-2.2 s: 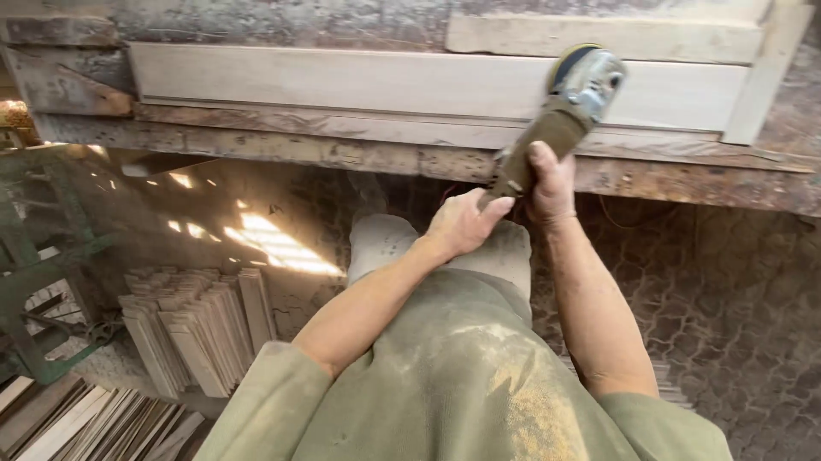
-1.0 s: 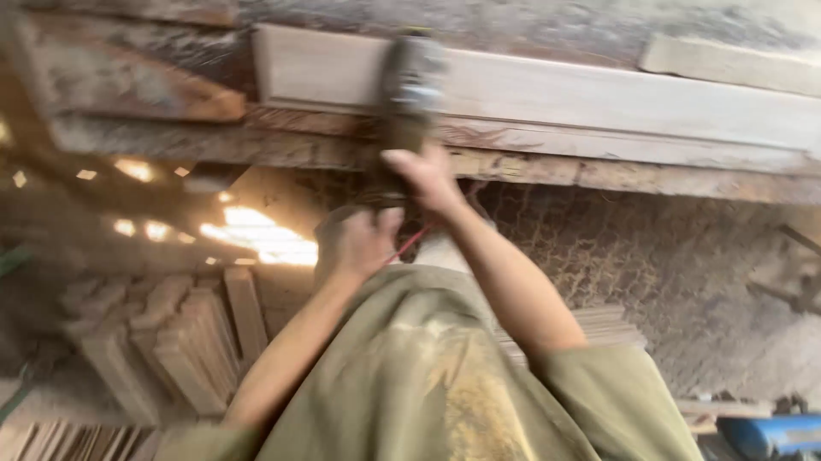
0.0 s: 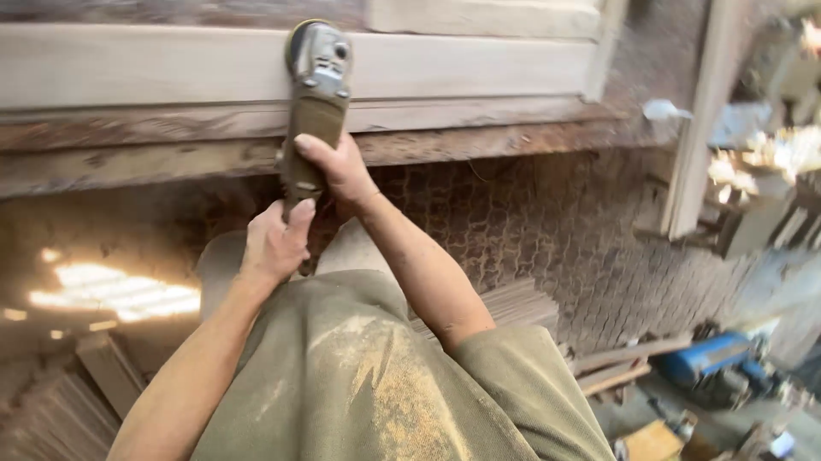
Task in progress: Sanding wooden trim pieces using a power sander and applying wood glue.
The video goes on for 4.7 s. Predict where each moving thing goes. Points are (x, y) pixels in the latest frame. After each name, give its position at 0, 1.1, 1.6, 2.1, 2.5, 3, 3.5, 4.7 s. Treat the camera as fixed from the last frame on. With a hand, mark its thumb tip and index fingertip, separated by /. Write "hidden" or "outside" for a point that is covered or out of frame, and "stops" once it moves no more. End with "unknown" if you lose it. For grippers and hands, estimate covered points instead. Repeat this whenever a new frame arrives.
olive-green power disc sander: (316, 118) outside outside (542, 129) (470, 138) (4, 188) outside (507, 153)
left hand: (315, 203)/(301, 235) (92, 253)/(120, 277) (117, 262)/(149, 295) (495, 182)/(464, 206) (440, 193)/(408, 199) (124, 273)/(132, 295) (70, 278)/(106, 298) (467, 214)/(432, 227)
right hand: (298, 146)/(306, 124) (25, 204)/(36, 164) (40, 219)/(69, 184) (513, 135)/(502, 126) (458, 141)/(445, 132) (85, 219)/(100, 183) (1, 224)/(23, 197) (455, 159)/(448, 151)

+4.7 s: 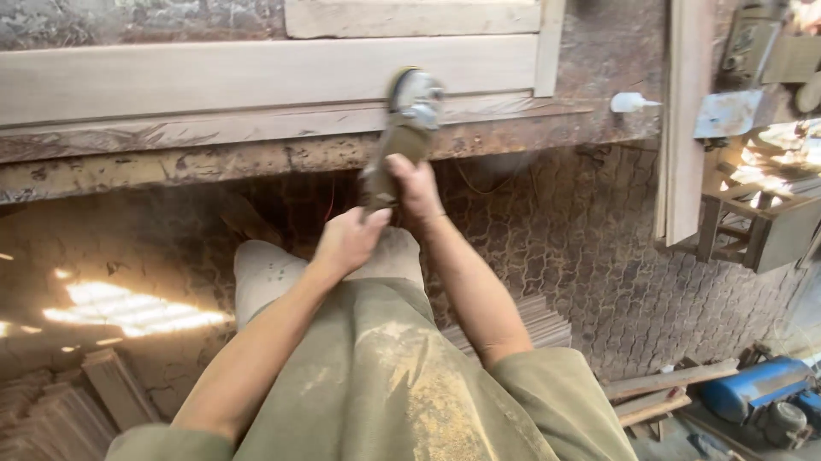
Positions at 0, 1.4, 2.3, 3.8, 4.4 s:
olive-green power disc sander: (403, 141) (358, 385) (597, 54) (575, 58) (575, 58)
pale wooden trim plank: (237, 79) (237, 79) (202, 69) (221, 83) (101, 100)
left hand: (394, 212)/(371, 228) (470, 397)/(456, 364) (304, 84)/(275, 50) (15, 198)/(32, 224) outside
right hand: (379, 156)/(380, 150) (399, 421)/(371, 384) (569, 79)/(610, 69) (217, 71)/(226, 29) (190, 73)/(240, 66)

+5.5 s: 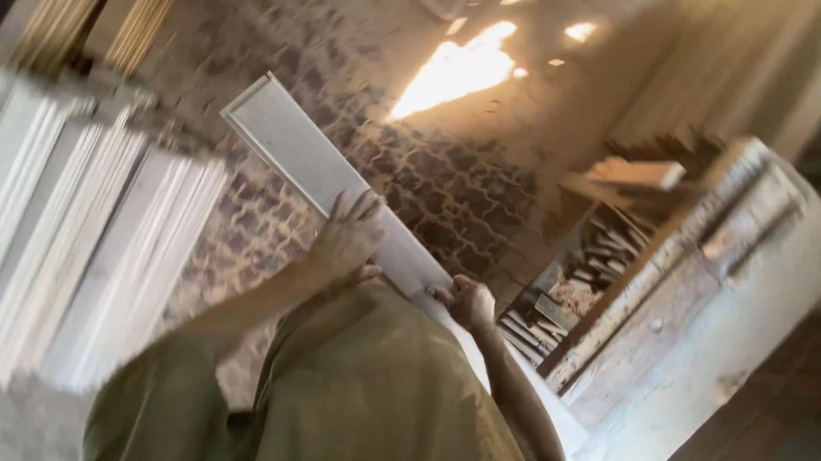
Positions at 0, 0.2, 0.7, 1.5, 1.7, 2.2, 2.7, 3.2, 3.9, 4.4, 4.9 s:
pale wooden trim plank: (400, 256) (368, 253) (320, 325) (190, 450) (137, 456) (82, 357) (107, 325) (153, 212) (153, 212) (153, 212) hidden
left hand: (383, 252)/(377, 233) (301, 251)/(310, 241) (222, 341)/(218, 348) outside outside outside (15, 370)/(9, 365) (81, 382)/(81, 364) outside (138, 301)/(136, 285) (254, 327)/(268, 303)
right hand: (430, 291)/(453, 295) (393, 269)/(416, 265) (306, 285)/(315, 270) (324, 302)/(341, 293) (290, 314)/(304, 308) (201, 270)/(214, 270) (171, 352)/(193, 351) (116, 365)/(138, 360) (161, 415)/(168, 420) (221, 422)/(222, 420) (190, 456)/(195, 447)

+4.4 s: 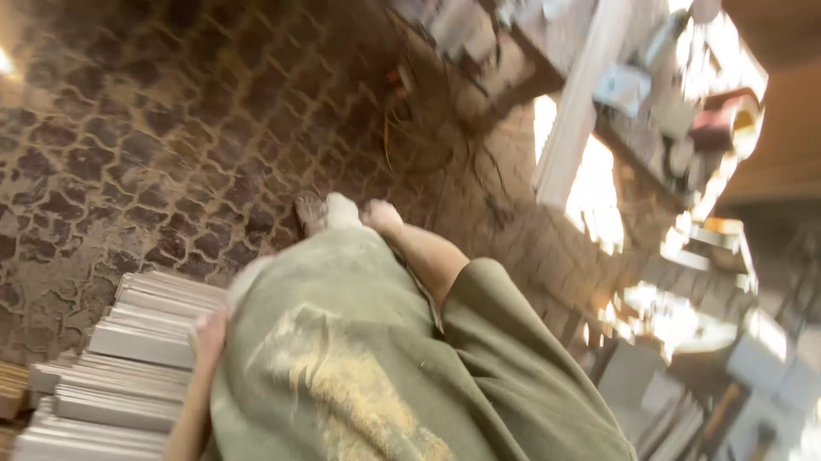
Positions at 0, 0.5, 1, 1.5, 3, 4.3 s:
pinkish wooden trim plank: (590, 70) (590, 70) (590, 70) outside outside outside
left hand: (222, 308)/(217, 316) (236, 184)/(217, 176) (268, 83)/(253, 75) (296, 44)/(271, 33) (344, 32)/(329, 34) outside
right hand: (360, 213)/(365, 215) (386, 235)/(387, 236) (447, 165)/(455, 166) (534, 151)/(586, 150) (496, 89)/(526, 42) outside

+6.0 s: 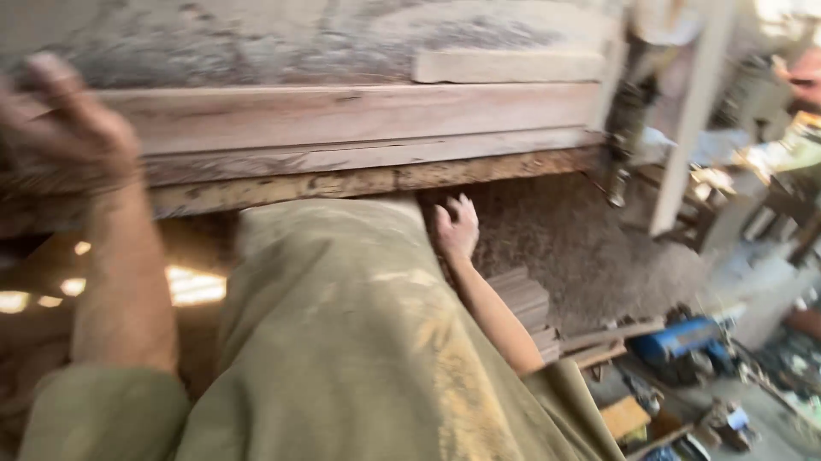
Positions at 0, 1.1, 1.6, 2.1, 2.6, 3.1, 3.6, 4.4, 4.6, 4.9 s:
small white glue bottle: (657, 138) (654, 121) (621, 123) (587, 139) (577, 155) (566, 172) (554, 190) (356, 139) (343, 132) (334, 132)
white tub of sawdust: (665, 19) (665, 19) (665, 19) (665, 19) (665, 19) (665, 19) outside outside (446, 10) (446, 10)
right hand: (437, 206)/(452, 195) (634, 121)/(653, 111) (599, 131)/(613, 102) (638, 132)/(638, 114) (648, 170)/(654, 149) (672, 136)/(680, 139) outside (468, 39)/(466, 33) (451, 27)/(445, 23) (448, 18)/(452, 6)

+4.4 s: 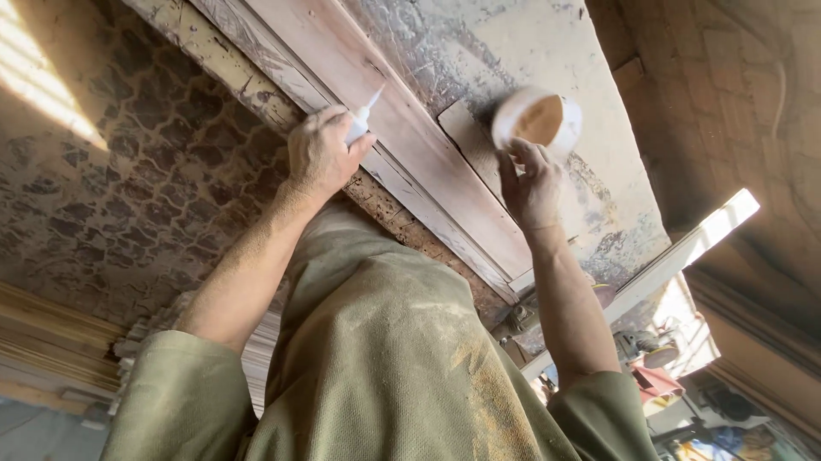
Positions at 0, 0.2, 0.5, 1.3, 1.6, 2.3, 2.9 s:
small white glue bottle: (358, 123) (355, 108) (348, 100) (305, 63) (256, 14) outside outside
white tub of sawdust: (536, 124) (512, 116) stops
left hand: (368, 130)/(355, 130) (362, 119)/(349, 120) (353, 107)/(345, 109) (313, 71)/(301, 84) (268, 20)/(254, 27) outside outside
right hand: (505, 152)/(508, 146) (506, 129)/(504, 122) (506, 123)/(515, 120) (509, 130)/(507, 139) (514, 128)/(509, 137) (520, 129)/(514, 135) (517, 126)/(517, 135)

